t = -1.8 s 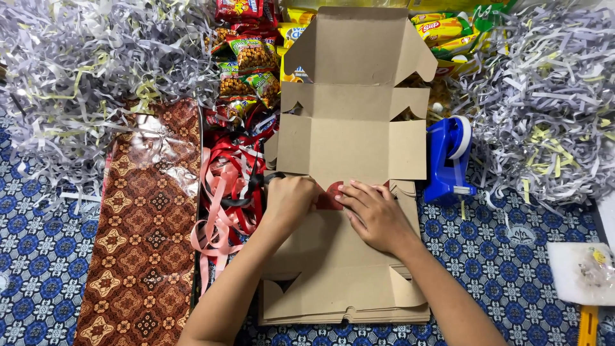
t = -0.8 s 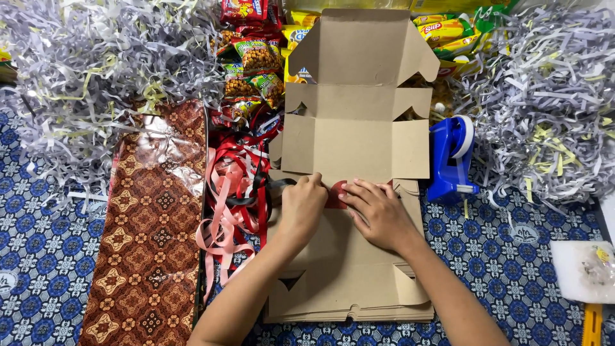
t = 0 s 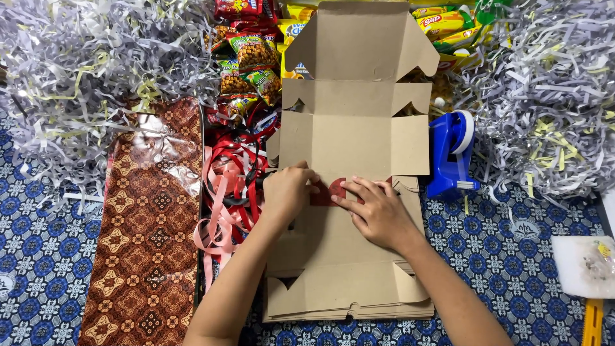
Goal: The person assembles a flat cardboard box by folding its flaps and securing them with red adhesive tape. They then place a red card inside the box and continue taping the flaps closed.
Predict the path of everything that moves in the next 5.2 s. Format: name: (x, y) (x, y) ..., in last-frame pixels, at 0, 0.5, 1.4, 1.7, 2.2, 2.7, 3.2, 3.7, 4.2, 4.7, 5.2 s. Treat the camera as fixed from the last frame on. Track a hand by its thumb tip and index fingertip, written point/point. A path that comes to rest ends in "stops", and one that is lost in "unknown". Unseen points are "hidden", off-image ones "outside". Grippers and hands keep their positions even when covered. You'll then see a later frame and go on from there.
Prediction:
left hand: (313, 189)/(313, 184) (312, 188)/(311, 188) (311, 200)/(313, 202) (305, 205)/(305, 205) (309, 188)/(301, 182) (310, 197)/(305, 196) (317, 210)/(308, 197) (315, 211)/(312, 192) (318, 217)/(312, 193) (320, 219)/(310, 201) (328, 223)/(308, 217)

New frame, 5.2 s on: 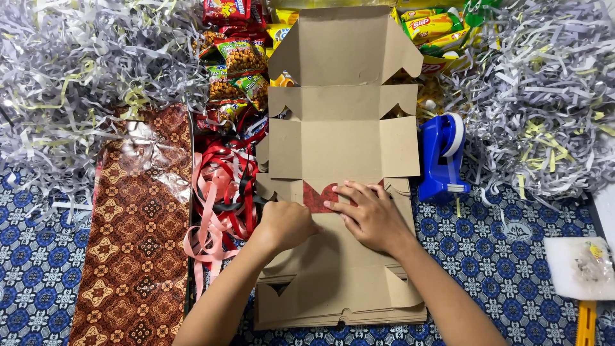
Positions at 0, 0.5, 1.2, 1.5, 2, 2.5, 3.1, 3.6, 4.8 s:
brown cardboard box blank with red printed flaps: (341, 120) (341, 120) (340, 120) (340, 121) (339, 121) (339, 121) (341, 121) (330, 137) (372, 122)
left hand: (319, 229)/(299, 223) (308, 221)/(300, 225) (297, 200)/(303, 190) (297, 206)/(304, 200) (302, 211)/(301, 219) (301, 221)/(299, 228) (352, 230)/(348, 180) (323, 209)/(344, 192) (315, 178)/(306, 170)
right hand: (344, 217)/(330, 208) (344, 217)/(330, 209) (344, 216)/(329, 208) (344, 216)/(329, 208) (343, 217)/(330, 209) (344, 216)/(332, 209) (393, 178)/(396, 149) (388, 168)/(395, 137) (394, 203)/(407, 188)

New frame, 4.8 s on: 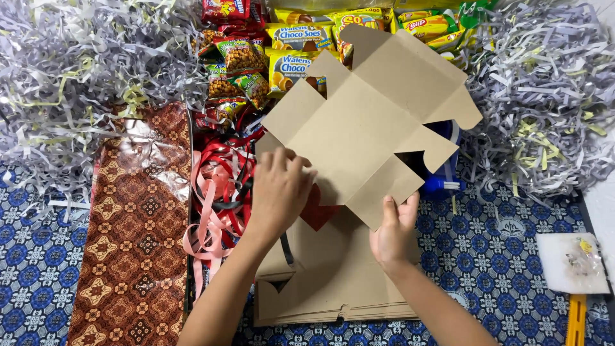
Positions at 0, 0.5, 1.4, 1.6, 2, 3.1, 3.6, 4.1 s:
brown cardboard box blank with red printed flaps: (370, 120) (365, 124) (375, 122) (376, 126) (374, 127) (366, 145) stops
left hand: (314, 175)/(305, 168) (306, 168)/(293, 163) (305, 167)/(303, 157) (323, 187)/(322, 176) (325, 215)/(345, 183) (311, 190)/(321, 178) (334, 212)/(338, 191) (335, 210)/(336, 192)
right hand: (391, 201)/(405, 186) (378, 201)/(394, 183) (382, 194)/(404, 176) (372, 193)/(399, 175) (366, 195)/(390, 180) (364, 196)/(349, 183) (352, 204)/(338, 191) (357, 204)/(344, 188)

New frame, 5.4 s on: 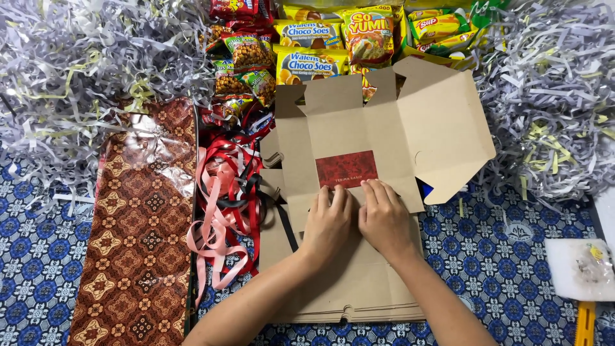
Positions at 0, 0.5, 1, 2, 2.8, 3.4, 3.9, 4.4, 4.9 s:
right hand: (368, 204)/(363, 186) (360, 206)/(348, 188) (361, 202)/(361, 183) (366, 203)/(354, 187) (362, 203)/(349, 189) (368, 205)/(351, 188) (366, 206)/(349, 188) (365, 205)/(356, 186) (363, 209)/(351, 188)

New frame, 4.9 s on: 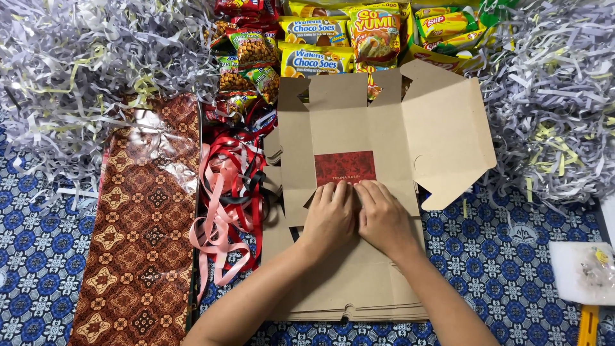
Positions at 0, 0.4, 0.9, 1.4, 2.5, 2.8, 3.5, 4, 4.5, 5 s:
left hand: (356, 210)/(350, 186) (353, 212)/(350, 186) (352, 211)/(346, 183) (352, 210)/(345, 182) (349, 211)/(344, 187) (350, 208)/(342, 186) (351, 210)/(344, 182) (348, 207)/(341, 192) (348, 208)/(348, 184) (342, 210)/(338, 186)

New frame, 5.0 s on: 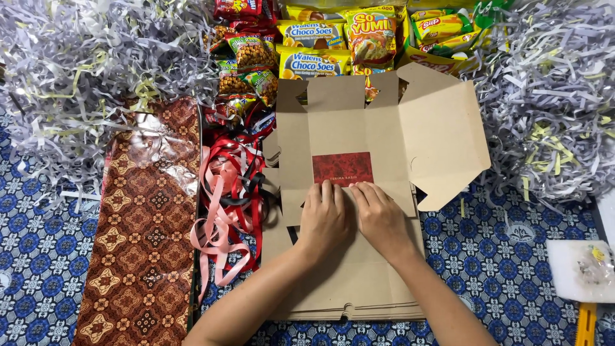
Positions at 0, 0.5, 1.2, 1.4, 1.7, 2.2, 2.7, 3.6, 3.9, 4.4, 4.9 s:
left hand: (340, 210)/(336, 187) (343, 212)/(340, 189) (349, 209)/(349, 188) (347, 208)/(339, 177) (329, 190)/(315, 182) (344, 204)/(351, 187) (350, 199)/(352, 182) (347, 202)/(350, 183) (344, 199)/(346, 182) (334, 138)/(329, 114) (335, 134)/(328, 115)
right hand: (363, 201)/(350, 188) (361, 198)/(346, 191) (369, 203)/(362, 186) (374, 202)/(377, 179) (388, 203)/(392, 168) (387, 212)/(364, 205) (338, 121)/(335, 91) (357, 131)/(344, 113) (354, 143)/(340, 125) (350, 139)/(341, 125) (337, 127)/(338, 120)

